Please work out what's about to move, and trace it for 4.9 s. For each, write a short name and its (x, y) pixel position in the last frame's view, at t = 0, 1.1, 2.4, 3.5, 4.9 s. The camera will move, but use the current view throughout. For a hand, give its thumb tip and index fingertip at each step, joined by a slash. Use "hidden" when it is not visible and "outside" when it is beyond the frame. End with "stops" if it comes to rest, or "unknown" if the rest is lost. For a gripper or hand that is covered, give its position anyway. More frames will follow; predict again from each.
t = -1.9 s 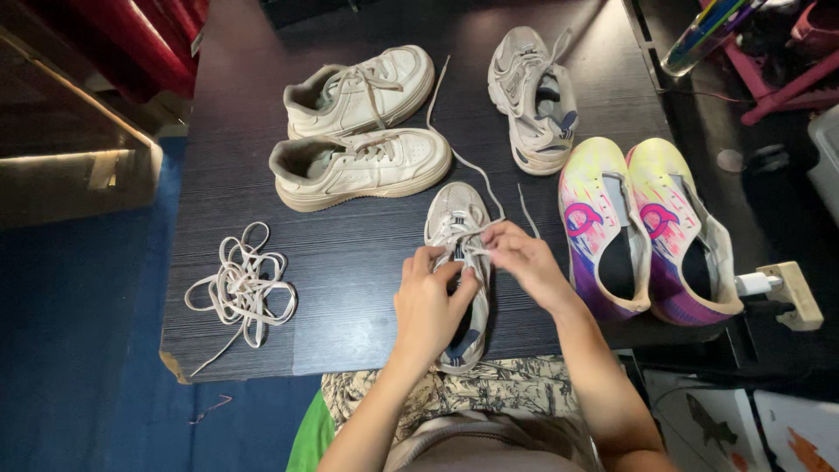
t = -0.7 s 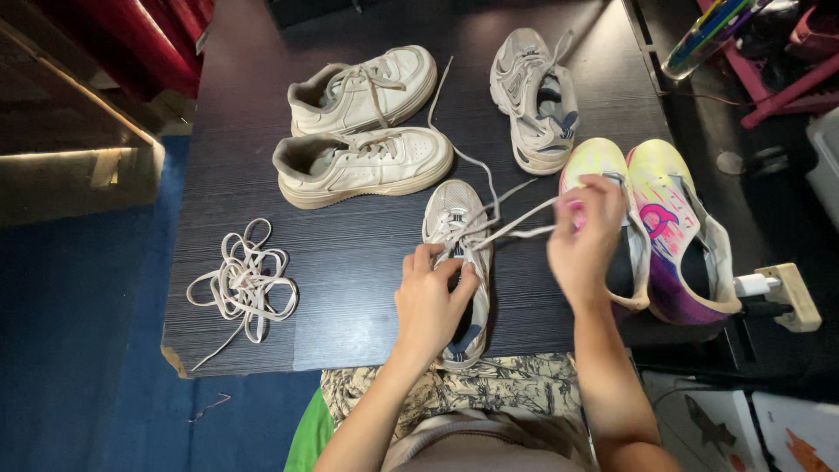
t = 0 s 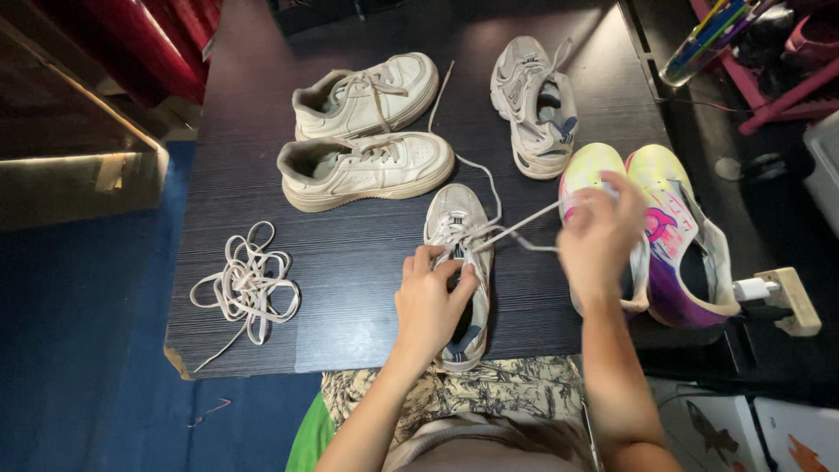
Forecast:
white shoelace of the running sneaker: (505, 229) (497, 206) (491, 216) (486, 217) (476, 216)
left hand: (474, 272)/(463, 268) (466, 268)/(458, 259) (436, 262)/(444, 240) stops
right hand: (570, 203)/(570, 199) (468, 247)/(462, 227) (485, 273)/(481, 231) (468, 275)/(464, 249) (468, 238)/(472, 234)

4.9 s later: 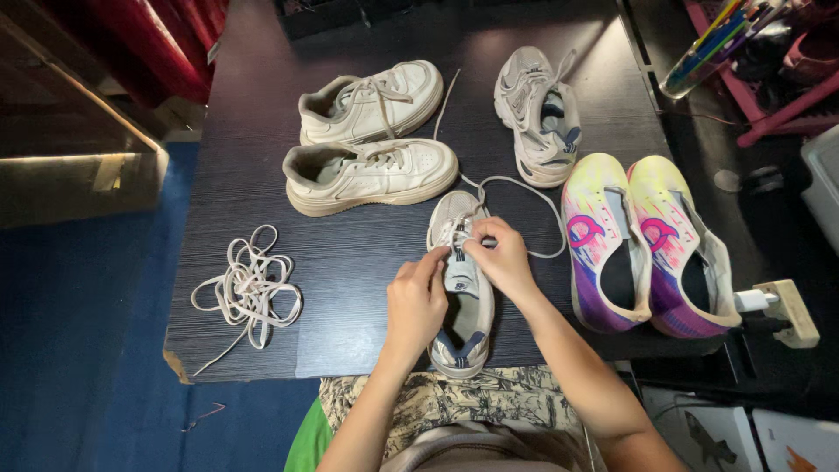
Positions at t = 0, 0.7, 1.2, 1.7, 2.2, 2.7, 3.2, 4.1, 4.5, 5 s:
white shoelace of the running sneaker: (477, 223) (486, 233) (485, 235) (504, 238) (531, 234) (536, 241) (533, 240) (498, 241) (494, 237) (492, 235)
left hand: (439, 267)/(446, 249) (443, 265)/(449, 249) (441, 265)/(449, 248) (438, 264)/(445, 247) (432, 272)/(439, 248) (433, 274)/(440, 251) (433, 274)/(440, 250) (441, 268)/(439, 252) (441, 257)/(434, 252) (426, 242)/(428, 241)
right hand: (469, 244)/(473, 241) (497, 226)/(495, 231) (494, 243)/(500, 238) (543, 204)/(547, 225) (626, 182)/(616, 224) (658, 191)/(661, 224) (750, 175)/(722, 230) (472, 302)/(482, 259) (474, 295)/(480, 252) (472, 293)/(467, 277)

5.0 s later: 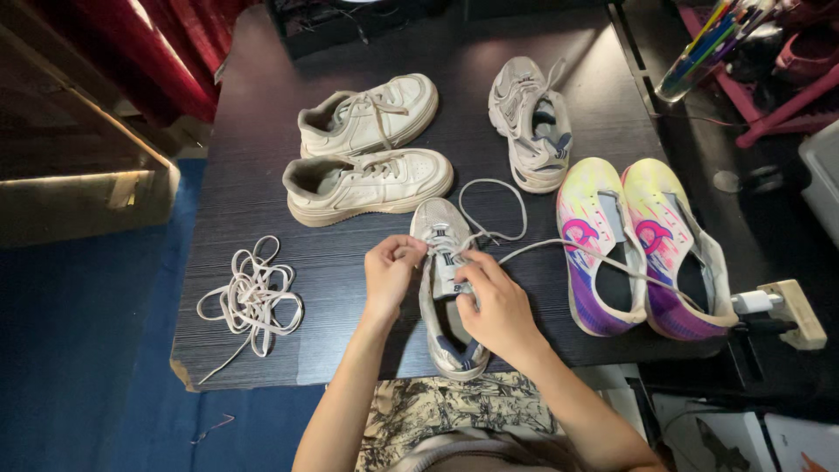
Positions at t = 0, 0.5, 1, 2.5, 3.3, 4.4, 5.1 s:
white shoelace of the running sneaker: (485, 239) (484, 240) (478, 241) (457, 240) (457, 240) (444, 244) (390, 233)
left hand: (421, 247)/(423, 246) (435, 261)/(442, 249) (431, 253)/(434, 246) (434, 263)/(439, 256) (421, 263)/(420, 259) (424, 262)/(425, 256) (220, 213)/(214, 209)
right hand: (466, 295)/(461, 280) (448, 282)/(450, 268) (454, 281)/(452, 266) (462, 286)/(450, 264) (463, 285)/(451, 266) (464, 285)/(451, 265) (470, 284)/(458, 267)

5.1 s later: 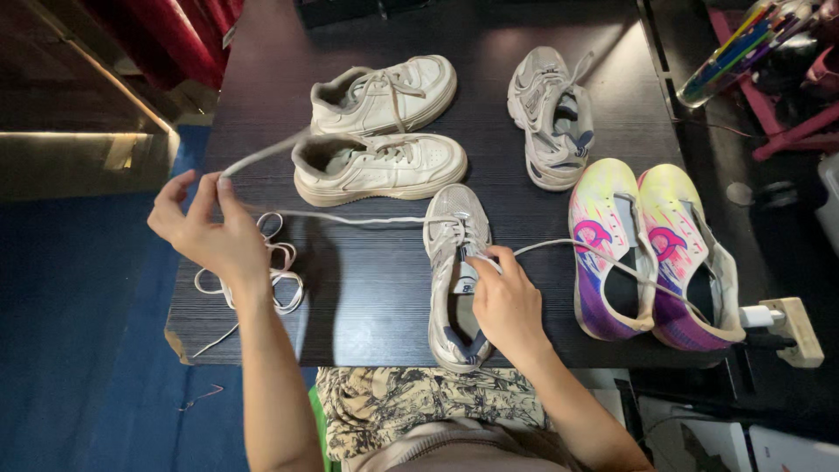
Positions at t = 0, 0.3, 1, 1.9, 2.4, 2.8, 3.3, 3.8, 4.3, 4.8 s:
white shoelace of the running sneaker: (406, 220) (424, 227) (453, 245) (452, 263) (476, 252) (474, 252) (465, 235) (466, 241) (462, 217) (473, 211)
left hand: (234, 185)/(228, 180) (372, 224)/(357, 209) (461, 222)/(453, 215) (414, 275)/(401, 262) (500, 279)/(470, 253) (487, 276)/(467, 266) stops
right hand: (482, 279)/(471, 261) (469, 273)/(479, 241) (483, 283)/(491, 289) (465, 232)/(465, 231) (469, 241)/(469, 235) (453, 218)/(458, 214) (462, 204)/(466, 205) (467, 232)/(477, 232) (469, 195)/(490, 205) (486, 176)/(500, 187)

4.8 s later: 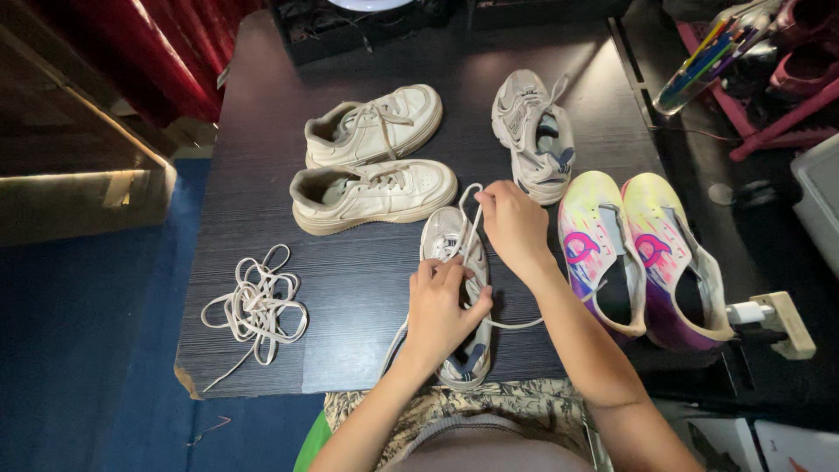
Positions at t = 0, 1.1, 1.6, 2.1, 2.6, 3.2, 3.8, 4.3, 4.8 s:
white shoelace of the running sneaker: (467, 229) (487, 225) (495, 258) (473, 236) (471, 237) (469, 236) (469, 240) (463, 239) (480, 231)
left hand: (487, 294)/(467, 280) (474, 280)/(445, 250) (468, 280)/(444, 272) (450, 286)/(449, 275) (452, 307)/(453, 292) (451, 276)/(438, 250) (446, 284)/(442, 261) stops
right hand: (477, 195)/(491, 205) (506, 196)/(501, 202) (514, 226)/(527, 237) (450, 261)/(452, 254) (452, 245)/(452, 237) (449, 242)/(452, 236) (459, 253)/(454, 245) (460, 259)/(444, 245) (507, 188)/(512, 186)

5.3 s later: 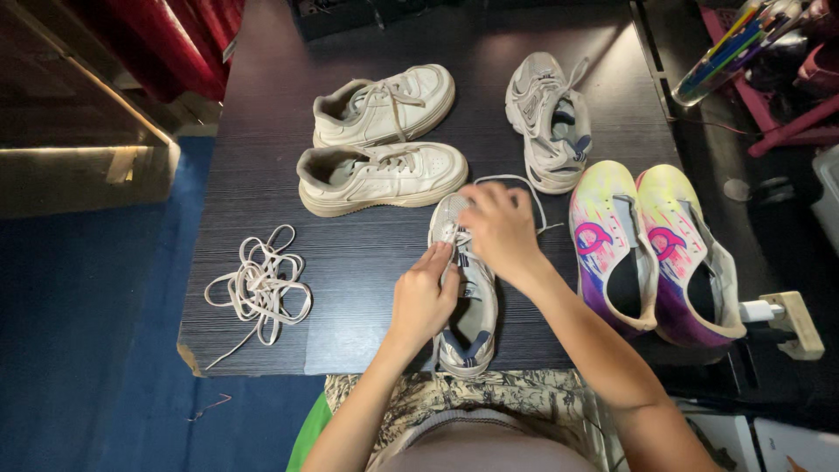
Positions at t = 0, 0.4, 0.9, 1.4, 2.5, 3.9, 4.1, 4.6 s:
grey and navy running sneaker: (464, 285) (467, 287) (467, 283) (466, 284) (464, 285) (435, 280) (434, 280) (441, 270)
white shoelace of the running sneaker: (472, 227) (473, 210) (484, 206) (485, 199) (488, 209) (495, 253) (494, 255) (485, 260)
left hand: (453, 267)/(449, 246) (456, 269)/(454, 249) (456, 267)/(453, 248) (456, 264)/(453, 246) (455, 262)/(448, 247) (465, 277)/(443, 274) (461, 300)/(452, 287) (440, 293)/(446, 283)
right hand: (477, 224)/(469, 220) (508, 181)/(494, 166) (519, 159)/(511, 154) (493, 207)/(493, 192) (465, 247)/(460, 243) (481, 269)/(485, 266) (482, 266)/(489, 261) (489, 267)/(494, 257)

